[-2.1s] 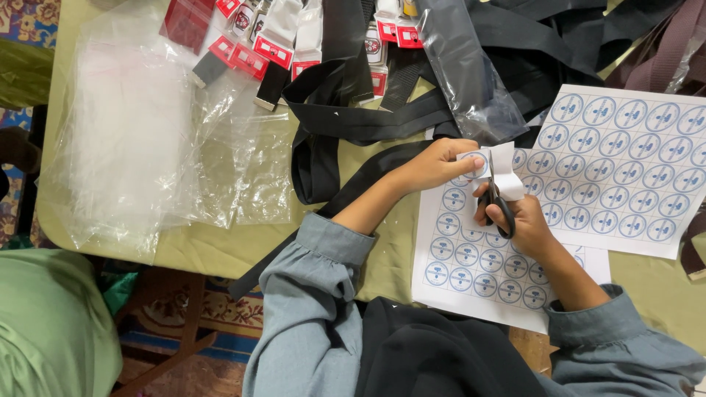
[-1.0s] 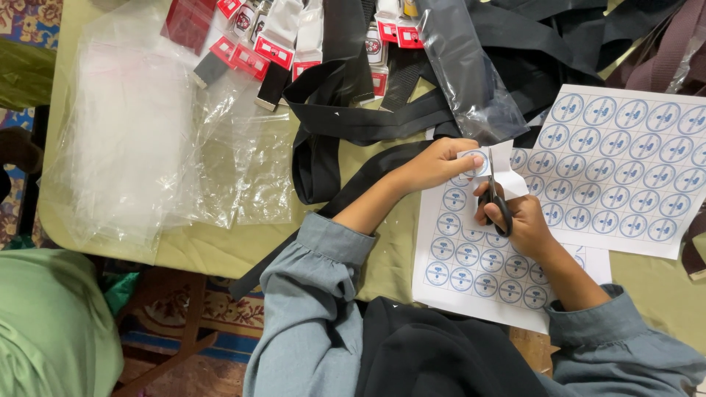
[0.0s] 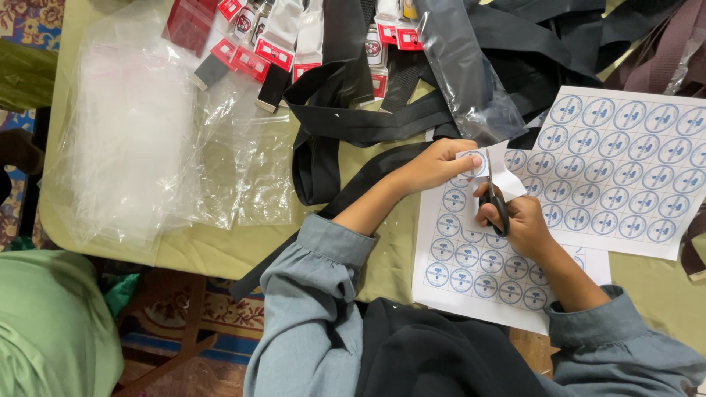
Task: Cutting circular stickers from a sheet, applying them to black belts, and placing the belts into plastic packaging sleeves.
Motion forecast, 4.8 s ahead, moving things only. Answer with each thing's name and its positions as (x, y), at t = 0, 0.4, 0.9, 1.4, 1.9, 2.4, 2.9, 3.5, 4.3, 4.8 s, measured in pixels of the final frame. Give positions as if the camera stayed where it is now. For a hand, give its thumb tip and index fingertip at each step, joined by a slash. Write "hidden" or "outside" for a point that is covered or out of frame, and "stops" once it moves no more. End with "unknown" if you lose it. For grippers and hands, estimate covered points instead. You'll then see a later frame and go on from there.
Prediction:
black-handled scissors: (492, 194) (492, 194) (492, 194) (493, 198) (492, 198) (490, 196) (490, 195) (491, 195) (491, 194) (512, 196)
left hand: (481, 162)/(471, 178) (482, 160)/(473, 177) (481, 161)/(474, 177) (488, 173)/(488, 185) (484, 176)/(493, 179) (480, 171)/(488, 176) (481, 170)/(491, 175) (478, 166)/(481, 175) (476, 151)/(467, 166) (482, 156)/(469, 175)
right hand: (480, 207)/(477, 215) (481, 207)/(477, 216) (481, 207)/(478, 215) (482, 210)/(476, 206) (482, 210)/(477, 218) (482, 208)/(477, 208) (481, 209)/(477, 212) (482, 209)/(477, 210) (482, 209)/(478, 205) (517, 217)/(487, 177)

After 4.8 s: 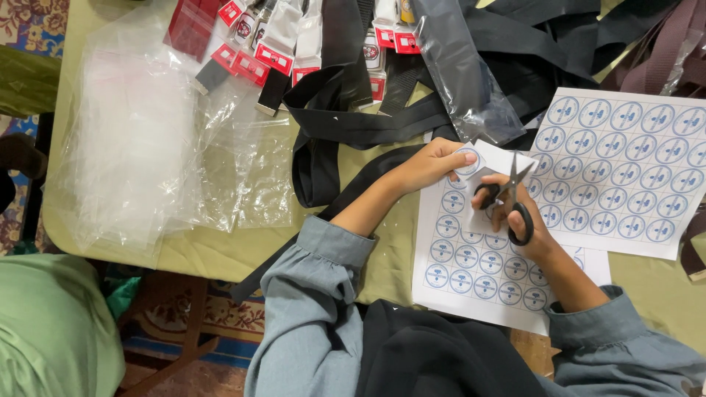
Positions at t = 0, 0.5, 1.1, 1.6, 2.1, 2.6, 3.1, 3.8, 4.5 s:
black-handled scissors: (510, 196) (509, 193) (501, 193) (496, 194) stops
white paper offcut: (493, 168) (473, 205) stops
left hand: (479, 156)/(466, 175) (479, 172)/(495, 148) (483, 157)/(472, 179) (481, 161)/(467, 182) (481, 160)/(466, 181) (482, 161)/(467, 183) (482, 161)/(465, 183) (479, 157)/(469, 175) (475, 149)/(468, 165)
right hand: (515, 217)/(485, 178) (508, 211)/(487, 173) (496, 208)/(480, 181) (486, 210)/(478, 188) (486, 207)/(479, 188) stops

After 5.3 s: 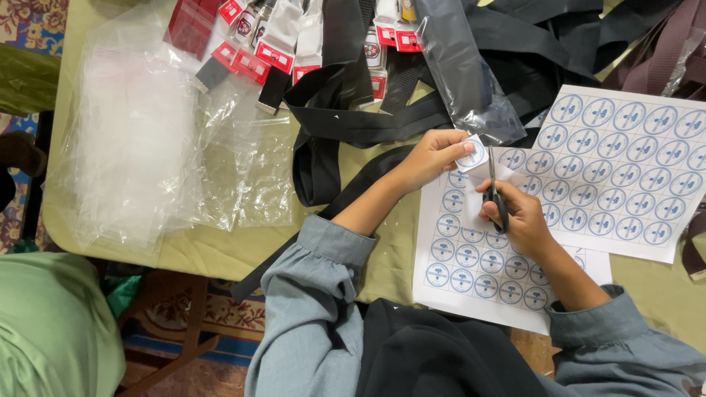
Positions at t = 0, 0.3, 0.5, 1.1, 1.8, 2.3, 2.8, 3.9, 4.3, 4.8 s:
blue-and-white logo sticker: (470, 153) (465, 167) (466, 175) (466, 177) (464, 178) (464, 178) (465, 177) (466, 166) stops
left hand: (475, 146)/(470, 161) (478, 163)/(465, 173) (479, 170)/(465, 179) (478, 174)/(461, 183) (478, 175)/(456, 183) (478, 173)/(455, 181) (479, 171)/(455, 179) (475, 162)/(471, 170) (475, 159)/(473, 169) (472, 153)/(472, 164)

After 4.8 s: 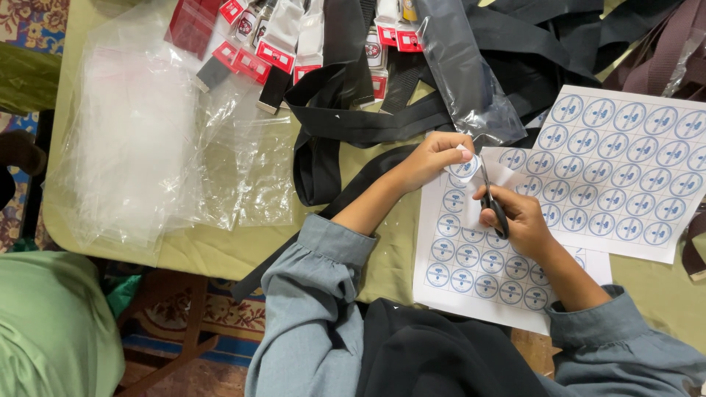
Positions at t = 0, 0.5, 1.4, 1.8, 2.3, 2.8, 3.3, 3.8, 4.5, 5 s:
blue-and-white logo sticker: (463, 164) (461, 164) (463, 150) (462, 160) (466, 176) (465, 177) (465, 176) (465, 174) (465, 163) (463, 163)
left hand: (473, 153)/(472, 164) (472, 148)/(476, 154) (474, 146)/(475, 141) (476, 153)/(469, 163) (481, 176)/(468, 186) (483, 175)/(469, 187) (480, 174)/(468, 185) (480, 172)/(470, 181) (477, 161)/(478, 166) (473, 154)/(470, 165)

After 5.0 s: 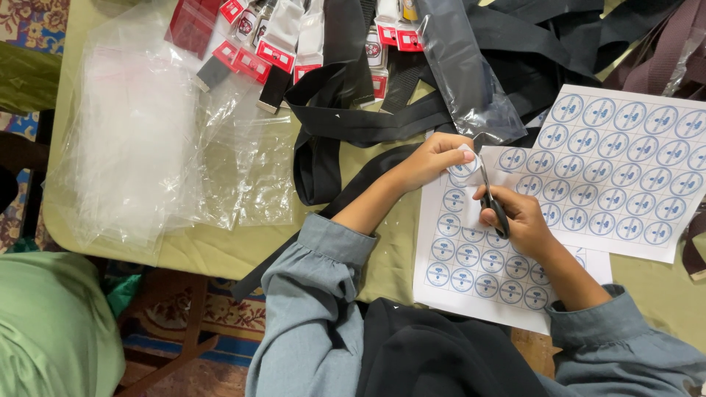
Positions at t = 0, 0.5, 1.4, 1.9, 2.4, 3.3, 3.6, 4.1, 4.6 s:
black-handled scissors: (489, 195) (488, 196) (448, 227) stops
blue-and-white logo sticker: (463, 162) (463, 162) (485, 161) (487, 188) (491, 180) (499, 181) (486, 189) (501, 168) (486, 172)
clear plastic sleeve containing a black belt: (463, 69) (463, 69) (463, 69) (463, 69) (463, 69) (462, 68) (457, 75) (460, 81) (457, 85)
left hand: (473, 154)/(470, 164) (472, 153)/(468, 165) (483, 162)/(498, 146) (487, 190)/(499, 175) (468, 150)/(477, 147) (478, 156)/(483, 140) (462, 139)/(468, 135) (485, 164)/(482, 164) (478, 155)/(484, 140)
right hand: (482, 211)/(478, 197) (482, 211)/(479, 197) (462, 233)/(449, 223) (489, 199)/(513, 175) (499, 184)/(502, 180) (502, 182)/(501, 176) (493, 187)/(487, 183) (505, 187)/(510, 162) (492, 194)/(493, 168)

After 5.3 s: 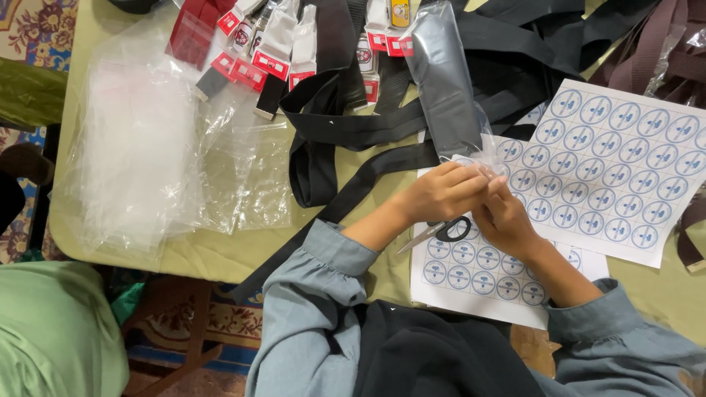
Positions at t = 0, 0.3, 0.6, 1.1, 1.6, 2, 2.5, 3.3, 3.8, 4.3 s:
blue-and-white logo sticker: (483, 171) (504, 167) (506, 181) (492, 179) (504, 176) (505, 168) (503, 163) (515, 157) (500, 151) (494, 148)
clear plastic sleeve containing a black belt: (448, 94) (467, 89) (469, 108) (445, 98) (424, 112) (420, 110) (418, 108) (426, 112) stops
left hand: (487, 189)/(493, 189) (482, 204)/(501, 187) (459, 140)/(465, 145) (456, 143)/(458, 113) (460, 143)/(461, 102) (450, 137)/(458, 124) (446, 133)/(452, 125) (459, 145)/(471, 143) (464, 150)/(468, 159) (465, 154)/(471, 165)
right hand: (473, 198)/(472, 176) (523, 170)/(515, 161) (529, 183)/(516, 184) (503, 185)/(501, 172) (515, 174)/(511, 167) (531, 179)/(521, 154) (512, 172)/(525, 163) (529, 171)/(529, 162) (526, 169)/(516, 154) (521, 178)/(512, 155)

